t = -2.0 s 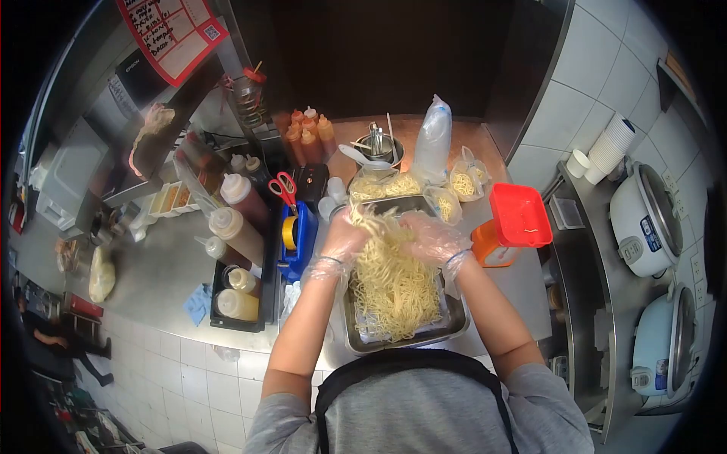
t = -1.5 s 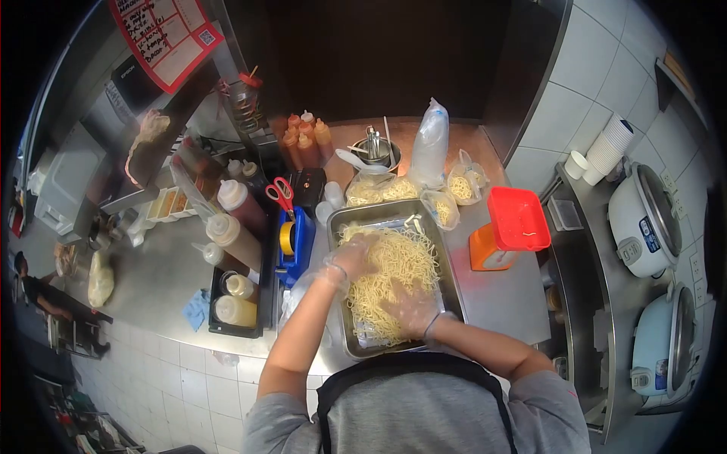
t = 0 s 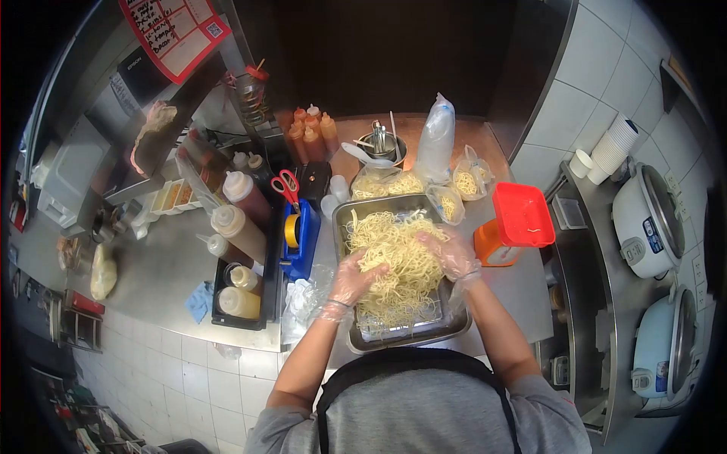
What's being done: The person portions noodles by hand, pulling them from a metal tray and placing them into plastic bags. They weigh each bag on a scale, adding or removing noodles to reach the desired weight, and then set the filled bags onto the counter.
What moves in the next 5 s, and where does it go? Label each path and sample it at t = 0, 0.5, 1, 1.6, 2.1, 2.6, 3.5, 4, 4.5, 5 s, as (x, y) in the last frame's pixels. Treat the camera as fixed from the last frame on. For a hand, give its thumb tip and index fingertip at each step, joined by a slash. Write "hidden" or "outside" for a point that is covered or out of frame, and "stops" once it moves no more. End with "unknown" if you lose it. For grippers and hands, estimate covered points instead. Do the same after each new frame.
pile of loose yellow noodles: (395, 263) (401, 253) (395, 274) (393, 288) (399, 290) (399, 290) (400, 286) (397, 288) (399, 291) (391, 295)
left hand: (386, 267)/(377, 248) (364, 275)/(361, 266) (371, 248)/(357, 232) (375, 246)/(374, 235) (387, 267)/(368, 225) (379, 277)/(377, 250) (377, 269)/(385, 253) (383, 281)/(388, 268) (384, 284)/(386, 275) (370, 254)/(371, 240)
right hand: (418, 242)/(421, 233) (451, 242)/(441, 216) (382, 302)/(372, 282) (400, 269)/(398, 244) (410, 265)/(410, 251) (430, 267)/(428, 260) (424, 269)/(415, 257) (418, 279)/(410, 267) (419, 270)/(411, 262) (409, 284)/(403, 265)

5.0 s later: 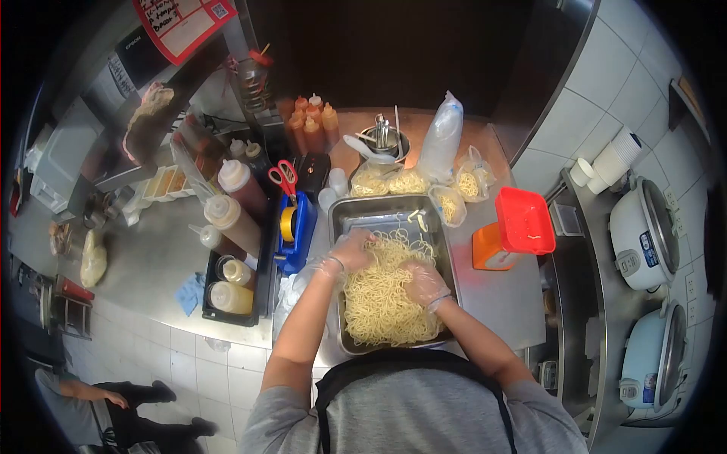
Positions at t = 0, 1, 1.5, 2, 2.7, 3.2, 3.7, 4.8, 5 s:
pile of loose yellow noodles: (389, 295) (396, 292) (397, 294) (393, 300) (397, 294) (396, 308) (394, 272) (398, 271) (390, 275)
left hand: (368, 252)/(370, 237) (397, 288)/(395, 269) (394, 288)/(396, 268) (392, 230)/(388, 211) (384, 254)/(375, 231) (401, 290)/(397, 266) (427, 225)/(420, 200) (382, 258)/(382, 240) (381, 215)/(381, 191)
right hand: (406, 284)/(401, 265) (427, 266)/(414, 249) (399, 239)/(407, 237) (413, 196)/(421, 210) (424, 185)/(433, 182) (409, 290)/(409, 274) (443, 268)/(447, 256) (427, 218)/(418, 189) (427, 234)/(416, 210)

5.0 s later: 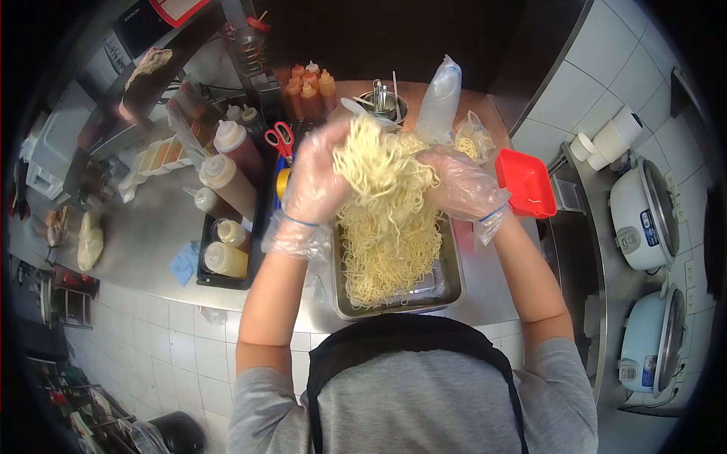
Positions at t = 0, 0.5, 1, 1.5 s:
pile of loose yellow noodles: (389, 216) (390, 243) (388, 239) (390, 218)
left hand: (379, 156)/(379, 133) (353, 228)/(362, 205) (365, 220)/(368, 195) (383, 201)/(384, 173)
right hand: (427, 182)/(415, 158) (424, 210)/(406, 181) (379, 237)/(365, 225) (409, 180)/(394, 163)

